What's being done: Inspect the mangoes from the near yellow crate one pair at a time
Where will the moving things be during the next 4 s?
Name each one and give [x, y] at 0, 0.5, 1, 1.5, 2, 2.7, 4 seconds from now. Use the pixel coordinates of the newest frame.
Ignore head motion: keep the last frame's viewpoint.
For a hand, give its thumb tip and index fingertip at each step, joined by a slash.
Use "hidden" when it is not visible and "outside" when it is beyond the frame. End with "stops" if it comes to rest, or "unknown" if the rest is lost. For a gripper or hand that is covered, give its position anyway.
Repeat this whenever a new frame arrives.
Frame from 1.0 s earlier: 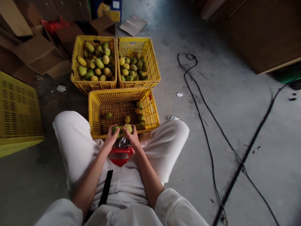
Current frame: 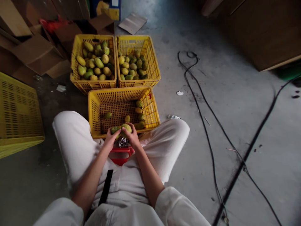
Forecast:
left hand: [122, 128]/[115, 128] [116, 125]/[116, 126] [122, 129]/[115, 127] [119, 126]/[117, 128] [120, 127]/[115, 129] [116, 125]/[116, 129] [120, 126]/[114, 128]
right hand: [122, 127]/[125, 124] [131, 122]/[125, 123] [123, 127]/[128, 126] [121, 129]/[128, 125] [125, 126]/[127, 126] [122, 127]/[125, 127] [126, 125]/[123, 126]

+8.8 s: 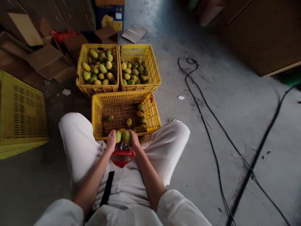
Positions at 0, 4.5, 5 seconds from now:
right hand: [129, 128]/[124, 131] [126, 127]/[127, 126] [132, 125]/[128, 127]

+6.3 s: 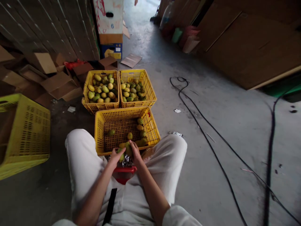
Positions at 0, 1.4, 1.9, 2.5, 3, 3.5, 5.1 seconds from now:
green mango: [120, 154] hidden hidden [118, 148] [119, 149] [120, 151] [118, 153]
right hand: [129, 140]/[128, 142] [130, 141]/[128, 143] [125, 143]/[127, 141] [127, 142]/[126, 142] [131, 140]/[127, 139] [130, 139]/[129, 141] [136, 136]/[132, 133]

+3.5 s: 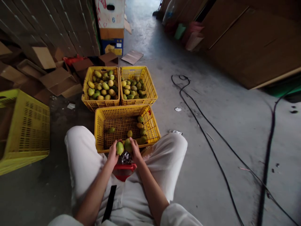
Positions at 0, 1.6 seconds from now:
left hand: [120, 151]/[119, 141] [122, 144]/[120, 143]
right hand: [130, 137]/[129, 139] [136, 134]/[133, 131]

